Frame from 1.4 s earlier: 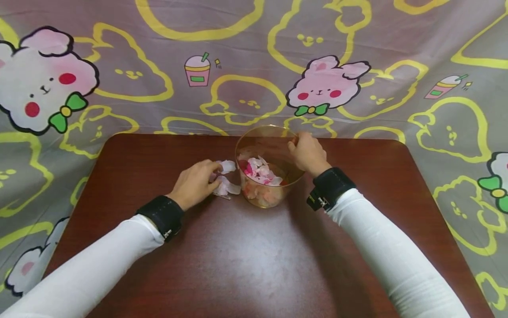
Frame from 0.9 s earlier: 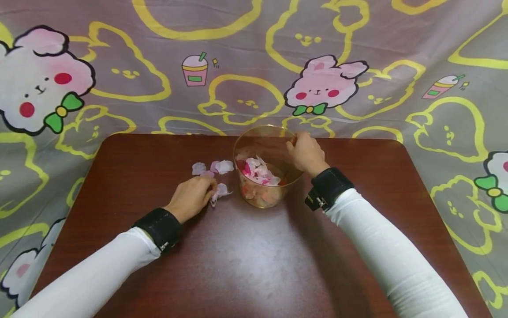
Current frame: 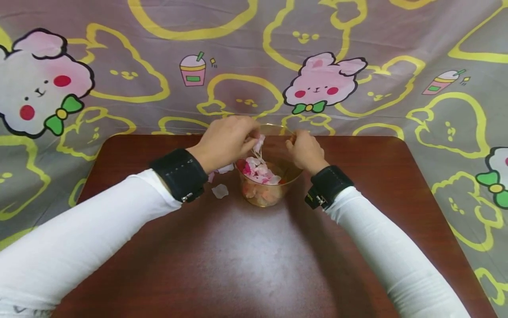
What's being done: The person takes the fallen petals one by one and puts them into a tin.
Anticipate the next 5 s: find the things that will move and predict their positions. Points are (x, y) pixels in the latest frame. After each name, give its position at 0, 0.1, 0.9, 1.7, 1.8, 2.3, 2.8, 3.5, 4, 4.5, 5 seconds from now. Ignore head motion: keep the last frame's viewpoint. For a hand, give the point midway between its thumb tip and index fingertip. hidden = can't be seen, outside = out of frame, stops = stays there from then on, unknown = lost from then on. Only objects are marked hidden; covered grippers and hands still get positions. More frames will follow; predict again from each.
pink and white petal clump: (259, 145) (260, 154) (258, 166) hidden hidden hidden hidden hidden hidden hidden hidden
pale pink petal: hidden hidden hidden (158, 202) (157, 205) (188, 175) (227, 137) (241, 153) (249, 164) stops
whitish petal: (199, 168) (199, 168) (199, 168) (199, 168) (199, 168) (199, 168) (199, 168) hidden hidden (198, 168) (199, 130)
left hand: (247, 142) (250, 150) (195, 140) (151, 192) (153, 195) (153, 198) (216, 142) (254, 167) (207, 145) (190, 172) (187, 136)

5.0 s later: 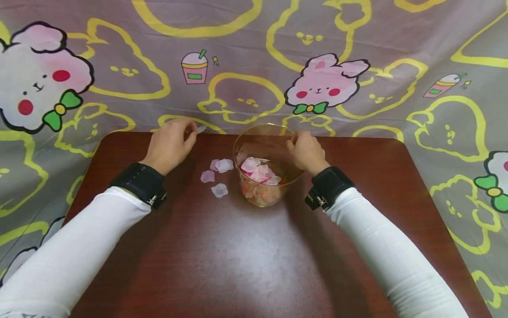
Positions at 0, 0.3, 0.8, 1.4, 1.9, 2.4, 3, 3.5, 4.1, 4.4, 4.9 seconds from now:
whitish petal: (200, 129) (252, 132) (262, 169) hidden hidden hidden hidden hidden hidden hidden hidden
pink petal: (207, 176) (207, 176) (207, 176) (207, 176) (210, 177) (211, 148) (267, 166) (262, 172) (262, 172) hidden hidden
pink petal: (214, 164) (214, 164) (214, 164) (214, 164) (214, 164) (214, 164) (214, 164) (214, 164) (214, 164) (216, 165) (209, 149)
left hand: (188, 134) (233, 135) (247, 170) (216, 143) (202, 177) (202, 149) (255, 162) (257, 157) (207, 145) (205, 164) (195, 148)

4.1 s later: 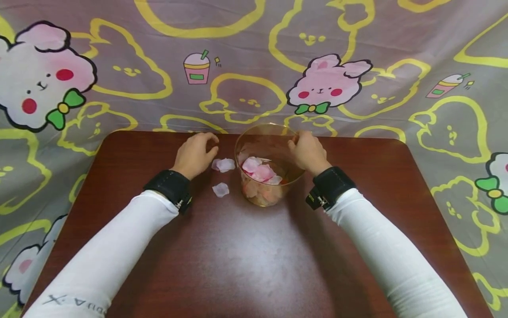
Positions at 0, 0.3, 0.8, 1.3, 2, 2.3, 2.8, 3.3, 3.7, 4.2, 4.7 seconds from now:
pink petal: (216, 164) (217, 164) (211, 149) (268, 153) hidden hidden hidden hidden hidden hidden hidden
pale pink petal: hidden hidden (210, 159) (197, 155) (197, 156) (198, 156) (198, 157) (197, 164) (217, 135) (271, 166) hidden
left hand: (209, 144) (206, 164) (197, 147) (251, 149) (240, 138) (207, 140) (189, 159) (188, 164) (206, 137) (254, 164) (260, 152)

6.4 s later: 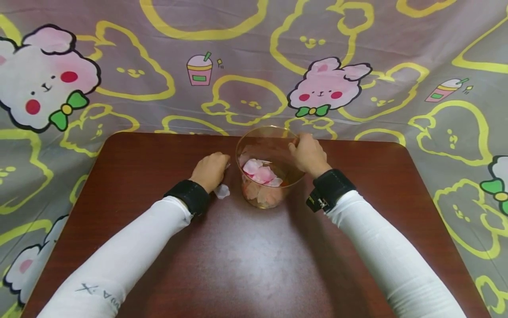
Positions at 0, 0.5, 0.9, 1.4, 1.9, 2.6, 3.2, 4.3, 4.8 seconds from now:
whitish petal: (227, 165) (244, 128) (276, 159) hidden hidden hidden hidden hidden hidden
whitish petal: (222, 191) (222, 191) (222, 191) (222, 191) (222, 191) (222, 191) (223, 184) (268, 165) hidden
left hand: (216, 166) (236, 130) (264, 158) (262, 171) (259, 146) (215, 187) (210, 184) (251, 161) (257, 159)

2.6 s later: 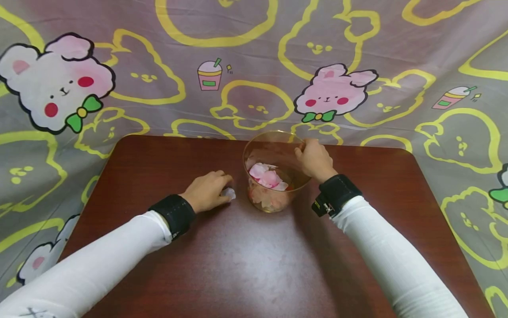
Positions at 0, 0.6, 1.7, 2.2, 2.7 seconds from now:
whitish petal: (229, 193) (230, 187) (275, 168) hidden hidden
left hand: (221, 189) (216, 187) (258, 165) (263, 163) (252, 144)

